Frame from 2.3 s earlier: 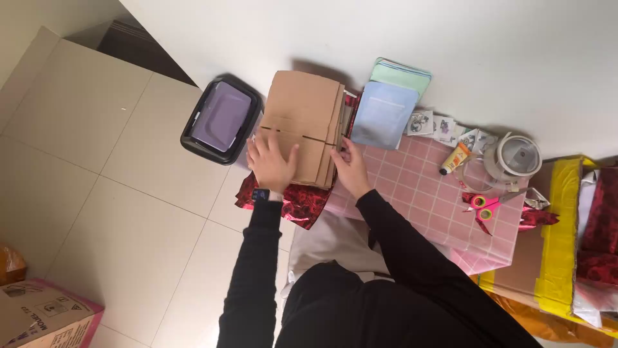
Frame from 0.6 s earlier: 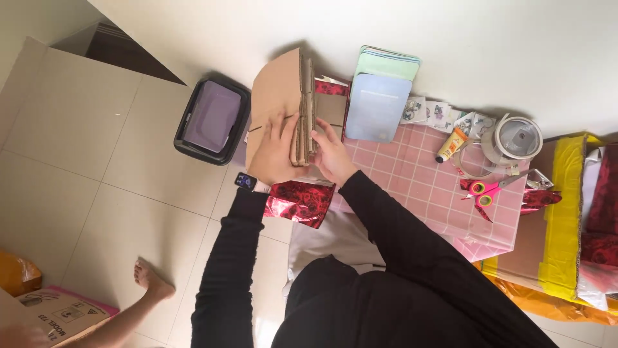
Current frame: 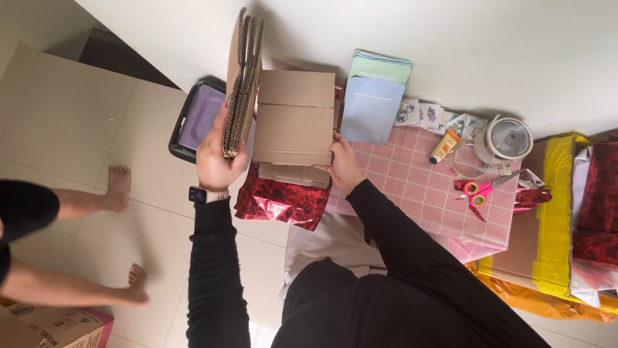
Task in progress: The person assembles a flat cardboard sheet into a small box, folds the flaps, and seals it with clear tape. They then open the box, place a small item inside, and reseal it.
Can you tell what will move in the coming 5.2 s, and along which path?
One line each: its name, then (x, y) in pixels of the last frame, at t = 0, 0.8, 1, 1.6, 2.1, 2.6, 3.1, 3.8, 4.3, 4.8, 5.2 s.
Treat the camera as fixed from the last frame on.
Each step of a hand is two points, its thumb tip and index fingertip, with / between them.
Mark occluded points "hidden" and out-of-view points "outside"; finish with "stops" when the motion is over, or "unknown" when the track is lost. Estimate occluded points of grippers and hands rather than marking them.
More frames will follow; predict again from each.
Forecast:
stack of flattened cardboard boxes: (243, 85) (282, 106) (292, 113) (298, 117) (292, 121) (301, 123) (294, 101) (297, 97) (286, 97) (301, 123) (295, 112)
small cardboard box: (295, 118) (313, 132) (324, 130) (324, 130) (324, 130) (324, 130) (324, 130) (320, 116) (313, 120) (320, 125) (325, 128)
left hand: (243, 144)/(227, 108) (285, 162)/(272, 131) (310, 171)/(294, 142) (326, 176)/(307, 143) (276, 165)/(268, 137) (339, 188)/(321, 146) (306, 152)/(294, 124) (299, 150)/(290, 119) (291, 152)/(276, 125) (314, 184)/(320, 152) (296, 166)/(293, 141)
right hand: (330, 146)/(329, 133) (327, 154)/(339, 137) (323, 150)/(337, 135) (336, 139)/(329, 134) (340, 139)/(331, 136) (330, 140)/(324, 133) (323, 163)/(336, 147) (325, 139)/(324, 133) (321, 156)/(322, 145) (326, 162)/(332, 149) (317, 163)/(335, 143)

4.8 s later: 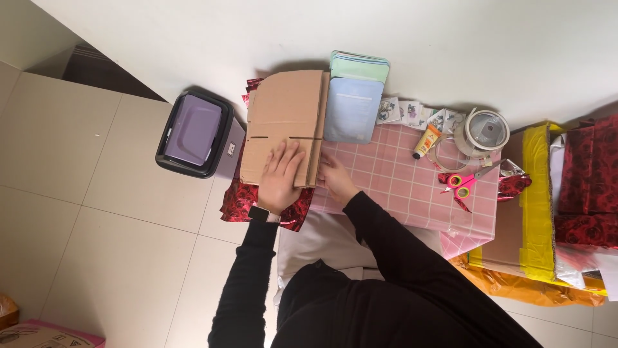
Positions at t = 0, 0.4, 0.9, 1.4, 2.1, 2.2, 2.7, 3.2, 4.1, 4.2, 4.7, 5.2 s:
stack of flattened cardboard boxes: (284, 124) (276, 112) (260, 107) (256, 111) (244, 122) (246, 122) (244, 122) (274, 138) (276, 143) stops
small cardboard box: (303, 125) (308, 128) (300, 131) (301, 126) (299, 118) (302, 114) (314, 95) (358, 125) (426, 150) (426, 148) (428, 156) (433, 154)
left hand: (301, 184)/(304, 152) (281, 166)/(276, 141) (265, 168)/(256, 139) (263, 168)/(252, 141) (258, 173)/(246, 155) (262, 171)/(251, 152) (261, 172)/(251, 153) (300, 191)/(308, 165) (393, 158)/(396, 141) (391, 156)/(395, 139) (380, 175)/(397, 170) (425, 202)/(428, 164)
right hand: (311, 162)/(317, 149) (302, 164)/(320, 143) (310, 160)/(320, 153) (321, 153)/(325, 145) (338, 138)/(332, 136) (340, 135)/(335, 134) (352, 131)/(348, 121) (399, 161)/(399, 144) (446, 194)/(450, 180) (445, 192)/(452, 177) (412, 179)/(465, 144) (427, 180)/(429, 157)

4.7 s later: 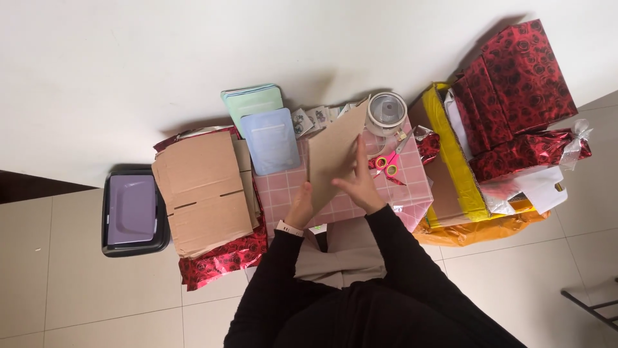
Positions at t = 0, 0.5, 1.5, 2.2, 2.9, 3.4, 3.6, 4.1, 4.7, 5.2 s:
small cardboard box: (335, 155) (330, 154) (342, 161) (323, 185) (322, 180) (324, 182) (323, 183) (325, 182) (318, 175) (322, 174)
left hand: (308, 185)/(322, 174) (346, 197)/(334, 162) (296, 166)/(305, 156) (287, 181)/(299, 155) (296, 189)/(283, 170) (302, 189)/(287, 165) (302, 189)/(285, 165) (303, 192)/(285, 173) (307, 192)/(280, 171) (312, 207)/(284, 168)
right hand: (328, 181)/(361, 132) (338, 177)/(332, 156) (383, 155)/(376, 144) (350, 179)/(343, 157) (340, 187)/(351, 164) (347, 178)/(350, 160) (342, 182)/(348, 161) (349, 178)/(357, 156) (338, 194)/(340, 191) (335, 192)/(337, 194)

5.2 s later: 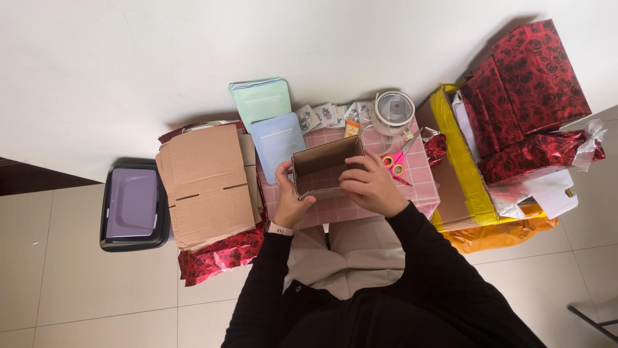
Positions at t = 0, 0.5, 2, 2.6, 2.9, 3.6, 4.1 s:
small cardboard box: (328, 168) (333, 172) (349, 171) (351, 173) (349, 172) (344, 165) (343, 164)
left hand: (316, 202)/(289, 162) (315, 202)/(292, 173) (352, 198)/(332, 159) (353, 200)/(341, 165) (352, 200)/(341, 164) (336, 179)/(322, 165) (333, 175)/(306, 151)
right hand: (341, 187)/(343, 188) (343, 195)/(340, 197) (364, 104)/(370, 97) (386, 152)/(383, 135) (356, 164)/(366, 130) (366, 168)/(373, 155) (363, 167)/(380, 141)

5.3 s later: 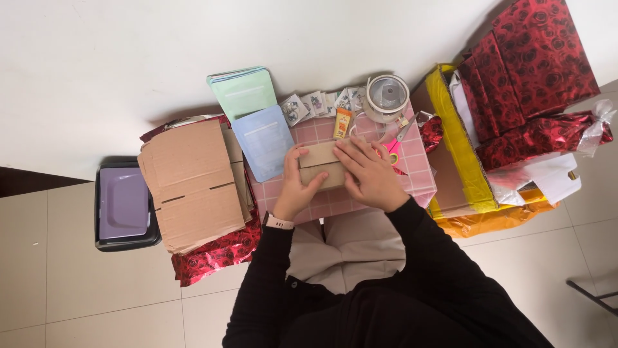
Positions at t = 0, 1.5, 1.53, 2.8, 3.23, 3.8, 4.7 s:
left hand: (327, 173)/(307, 153) (325, 173)/(327, 150) (328, 174)/(327, 149) (335, 175)/(329, 146) (345, 185)/(329, 145) (342, 186)/(326, 146) (323, 175)/(322, 150)
right hand: (347, 174)/(332, 151) (335, 172)/(328, 149) (335, 172)/(328, 149) (333, 182)/(329, 149) (343, 190)/(333, 146) (345, 189)/(332, 147) (357, 167)/(351, 144)

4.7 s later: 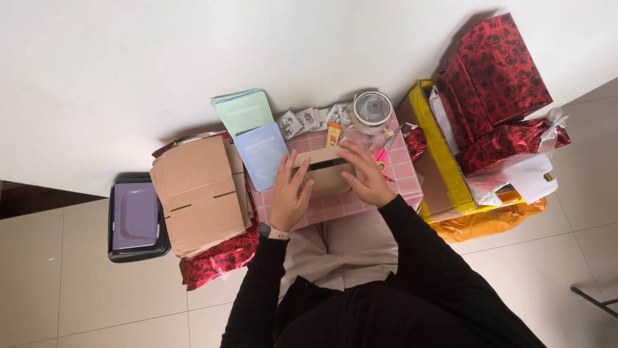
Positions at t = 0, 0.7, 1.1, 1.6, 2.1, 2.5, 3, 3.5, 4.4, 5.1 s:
small cardboard box: (324, 171) (345, 151) stops
round gray-lidded container with white tape ring: (372, 109) (374, 108) (370, 111) (361, 98) (342, 89) (356, 87) (360, 116) (357, 119) (365, 120) (366, 132)
roll of clear tape: hidden hidden hidden hidden (373, 114) (381, 116) (396, 109) (393, 116) (394, 113) (401, 108)
left hand: (312, 181)/(311, 159) (305, 170)/(303, 153) (327, 152)/(326, 138) (356, 116)/(331, 87) (351, 85)/(331, 80) (367, 80)/(345, 80) (365, 110)/(349, 103) (363, 112)/(342, 100) (385, 116)/(384, 96) (370, 101)/(369, 105)
right hand: (342, 173)/(336, 153) (383, 127)/(400, 109) (377, 110)/(390, 104) (368, 94)/(376, 84) (386, 100)/(394, 98) (391, 111)/(393, 107) (415, 111)/(419, 107) (408, 117)/(409, 114) (410, 110)/(409, 103) (421, 103)/(422, 95)

